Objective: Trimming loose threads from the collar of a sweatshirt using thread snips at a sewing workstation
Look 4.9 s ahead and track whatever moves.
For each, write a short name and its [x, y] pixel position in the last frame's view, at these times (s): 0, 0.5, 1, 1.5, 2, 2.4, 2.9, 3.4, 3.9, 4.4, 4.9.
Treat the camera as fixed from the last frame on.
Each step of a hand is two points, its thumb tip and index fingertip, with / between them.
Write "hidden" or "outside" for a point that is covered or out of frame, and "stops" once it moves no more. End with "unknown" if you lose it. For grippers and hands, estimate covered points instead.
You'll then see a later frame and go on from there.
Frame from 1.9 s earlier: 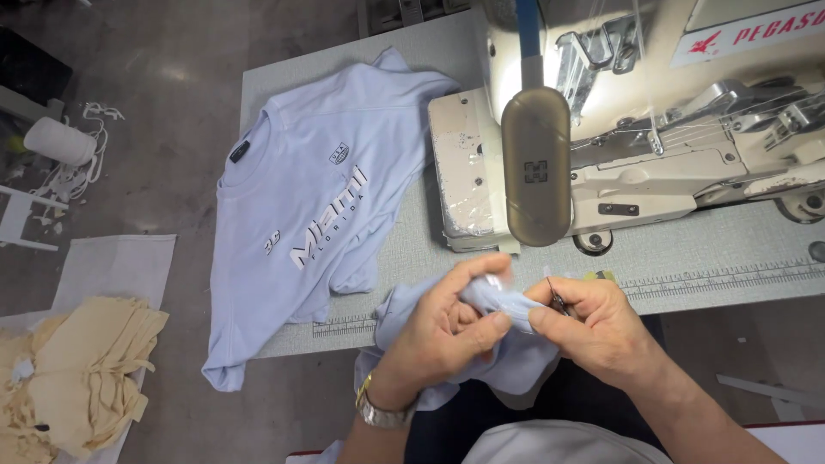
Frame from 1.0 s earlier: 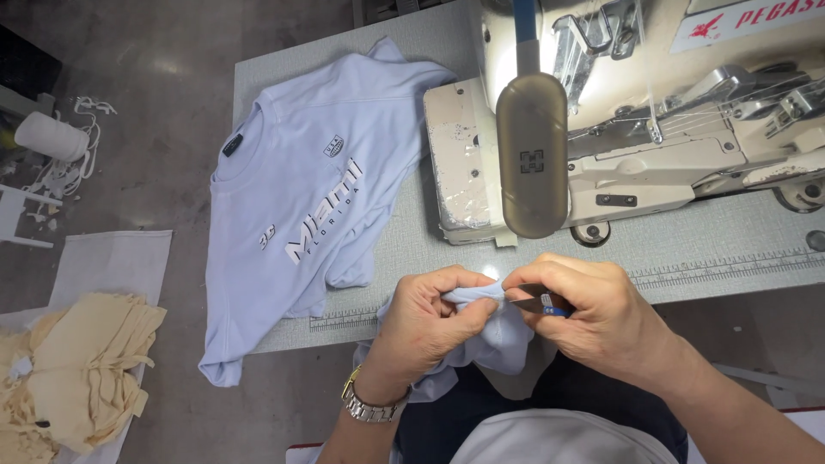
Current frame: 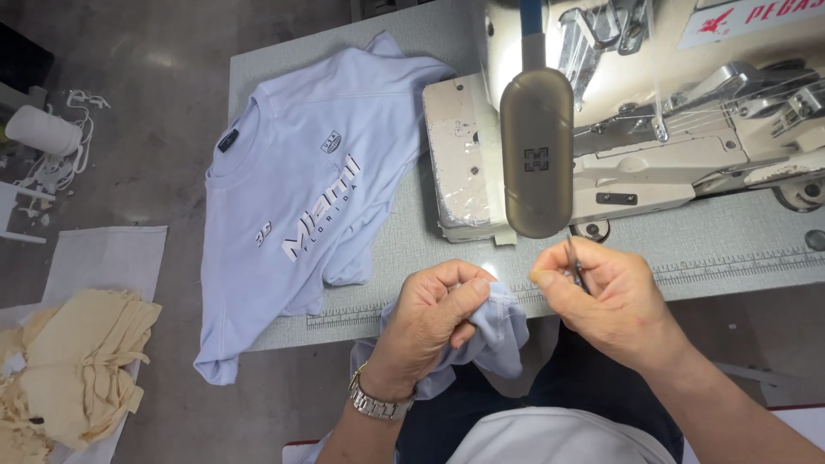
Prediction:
light blue sweatshirt: [482, 335] [484, 333] [486, 336] [492, 334] [485, 336] [485, 339] [490, 342] [494, 344] [494, 345] [504, 337] [503, 341]
blue-handled thread snips: [576, 268] [567, 262] [552, 283] [568, 284] [559, 303] [542, 311] [549, 312] [548, 315] [538, 320] [568, 277] [556, 293]
left hand: [486, 284]/[494, 293] [494, 283]/[496, 299] [494, 283]/[493, 297] [497, 288]/[496, 295] [484, 285]/[480, 281] [496, 298]/[489, 282] [501, 300]/[497, 287] [506, 299]/[500, 288] [509, 300]/[499, 287] [508, 312]/[515, 302] [517, 312]/[515, 308]
right hand: [538, 272]/[539, 282] [531, 264]/[537, 280] [513, 281]/[532, 305] [527, 285]/[526, 301] [534, 315]/[526, 310] [519, 320]/[518, 332] [523, 325]/[528, 325] [525, 325]/[538, 330] [538, 318]/[519, 300] [538, 290]/[543, 309] [521, 294]/[520, 309]

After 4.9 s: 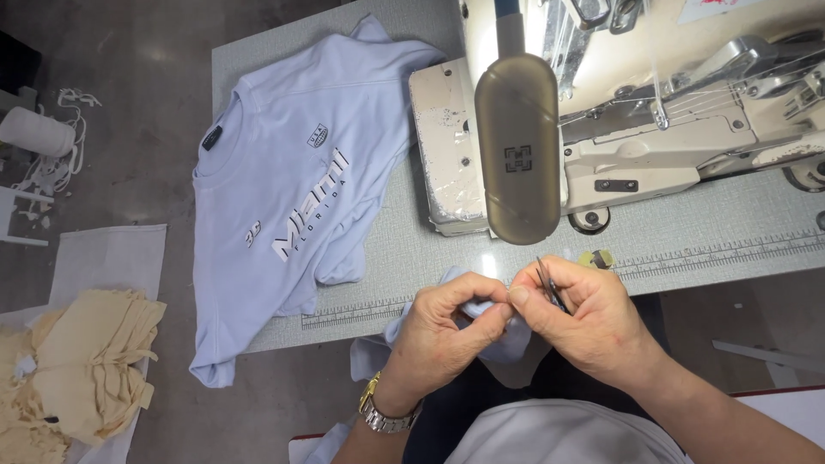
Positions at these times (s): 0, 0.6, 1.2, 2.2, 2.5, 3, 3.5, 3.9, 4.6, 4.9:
blue-handled thread snips: [552, 289] [535, 320] [532, 323] [548, 307] [545, 317] [571, 309] [553, 318] stops
left hand: [512, 310]/[509, 306] [480, 291]/[480, 300] [487, 295]/[483, 311] [500, 320]/[491, 295] [498, 318]/[489, 290] [492, 307]/[478, 287] [488, 307]/[479, 288] [500, 318]/[486, 288] [508, 321]/[497, 292] [502, 313]/[493, 288]
right hand: [515, 291]/[515, 306] [513, 332]/[512, 329] [513, 338]/[514, 333] [529, 312]/[532, 334] [521, 329]/[535, 336] [543, 314]/[540, 314] [530, 328]/[525, 319] [530, 325]/[526, 316] [529, 322]/[533, 333] [531, 332]/[539, 329]

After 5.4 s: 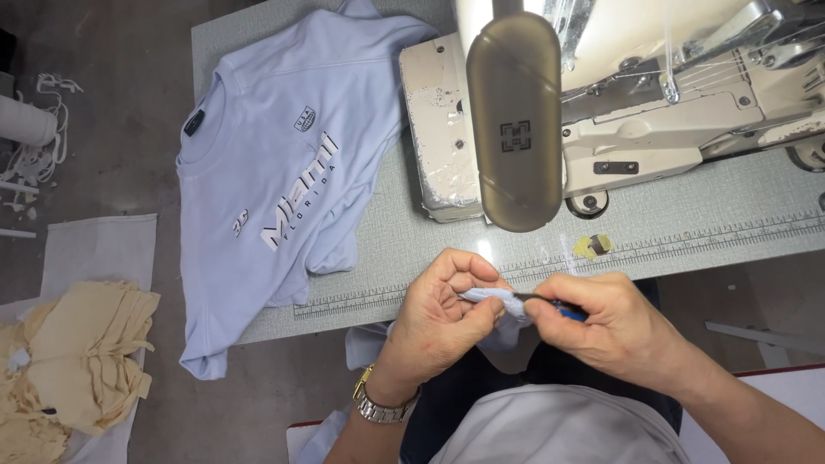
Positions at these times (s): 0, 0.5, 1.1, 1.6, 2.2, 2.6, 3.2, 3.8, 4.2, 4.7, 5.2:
light blue sweatshirt: [498, 333] [498, 335] [497, 330] [413, 323] [416, 311] [425, 322] [444, 296] [445, 295] [447, 294] [450, 297] [454, 295]
blue-handled thread snips: [554, 305] [547, 308] [542, 308] [543, 318] [544, 334] [525, 328] [524, 285] [518, 309] [519, 308] [519, 316] [531, 314]
left hand: [502, 306]/[491, 281] [503, 306]/[497, 282] [497, 312]/[496, 291] [443, 313]/[501, 342] [479, 302]/[483, 314] [501, 319]/[495, 296] [460, 287]/[477, 319] [472, 300]/[477, 301] [474, 300]/[477, 301] [486, 306]/[490, 301] [482, 301]/[486, 299]
right hand: [531, 309]/[539, 322] [526, 321]/[551, 325] [518, 337]/[492, 286] [496, 315]/[509, 313] [501, 312]/[500, 302] [508, 299]/[514, 308] [526, 300]/[513, 298] [498, 316]/[481, 314] [500, 313]/[483, 312] [501, 314]/[500, 309] [505, 322]/[503, 328]

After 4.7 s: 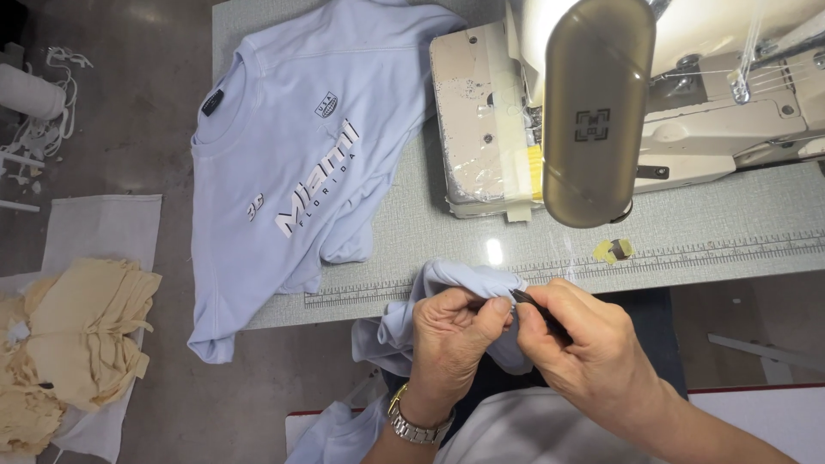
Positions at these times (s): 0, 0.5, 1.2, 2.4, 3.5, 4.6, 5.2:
light blue sweatshirt: [469, 291] [472, 290] [474, 290] [475, 290] [479, 286] [489, 297] [477, 296]
blue-handled thread snips: [541, 314] [551, 313] [557, 289] [544, 319] [543, 325] [578, 306] [534, 311]
left hand: [506, 302]/[510, 298] [501, 298]/[504, 295] [505, 301]/[510, 292] [493, 296]/[497, 293] [496, 302]/[500, 301] [502, 309]/[503, 313] [487, 301]/[491, 303]
right hand: [523, 311]/[522, 307] [523, 320]/[521, 325] [550, 292]/[537, 315] [517, 327]/[519, 316] [524, 317]/[519, 296] [537, 307]/[540, 317] [508, 318]/[518, 328]

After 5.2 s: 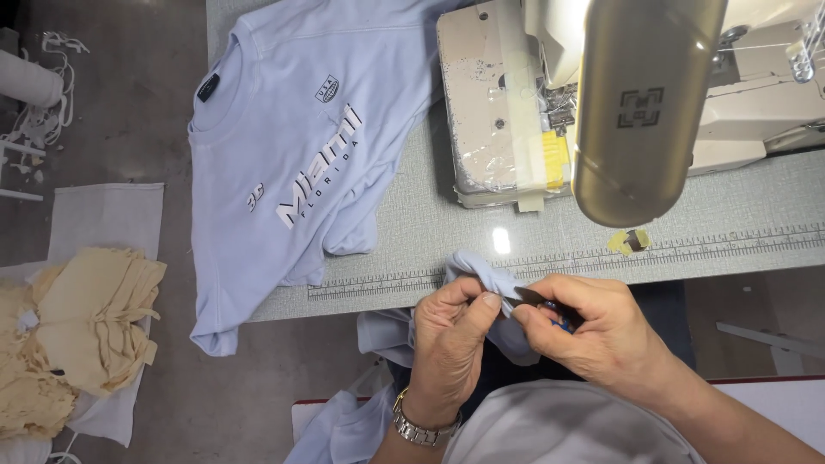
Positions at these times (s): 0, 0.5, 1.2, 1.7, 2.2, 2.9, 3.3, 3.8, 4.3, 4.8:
light blue sweatshirt: [487, 291] [487, 289] [490, 296] [483, 340] [500, 342] [490, 334] [503, 325] [504, 325] [503, 323] [496, 318]
blue-handled thread snips: [547, 307] [545, 311] [561, 325] hidden hidden hidden [586, 279] [573, 295] [578, 290] [604, 259]
left hand: [497, 297]/[502, 299] [495, 297]/[499, 297] [499, 296]/[505, 298] [485, 331]/[488, 310] [487, 318]/[486, 302] [490, 306]/[507, 293] [502, 311]/[505, 302] [508, 310]/[514, 309] [510, 308]/[515, 307] [499, 294]/[517, 295]
right hand: [520, 314]/[530, 325] [518, 316]/[529, 325] [512, 358]/[527, 279] [540, 275]/[536, 280] [529, 282]/[528, 281] [553, 254]/[540, 266] [531, 282]/[520, 286] [529, 297]/[535, 309] [525, 288]/[530, 303] [568, 271]/[563, 248]

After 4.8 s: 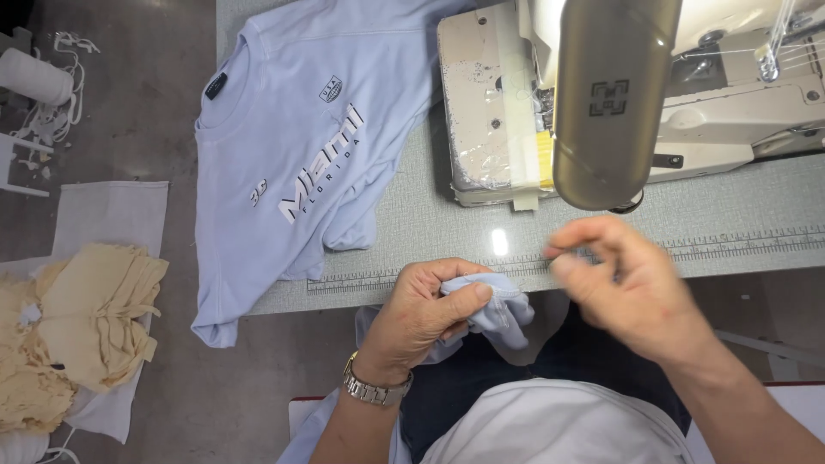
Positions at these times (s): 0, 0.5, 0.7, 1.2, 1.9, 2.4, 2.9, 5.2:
light blue sweatshirt: [490, 312] [485, 310] [485, 319] [476, 302] [487, 307] [477, 303] [463, 300] hidden
blue-handled thread snips: [596, 258] [550, 257] [554, 245] [568, 246] [560, 312] [646, 253] hidden hidden
left hand: [492, 288]/[511, 290] [458, 295]/[465, 277] [475, 312]/[483, 299] [460, 265]/[474, 264] [476, 294]/[478, 324] [449, 273]/[477, 266] [430, 269]/[454, 265] outside
right hand: [561, 268]/[557, 246] [503, 276]/[492, 281] [499, 269]/[497, 274] [570, 243]/[556, 251] [521, 285]/[521, 282] [587, 253]/[581, 271] unknown

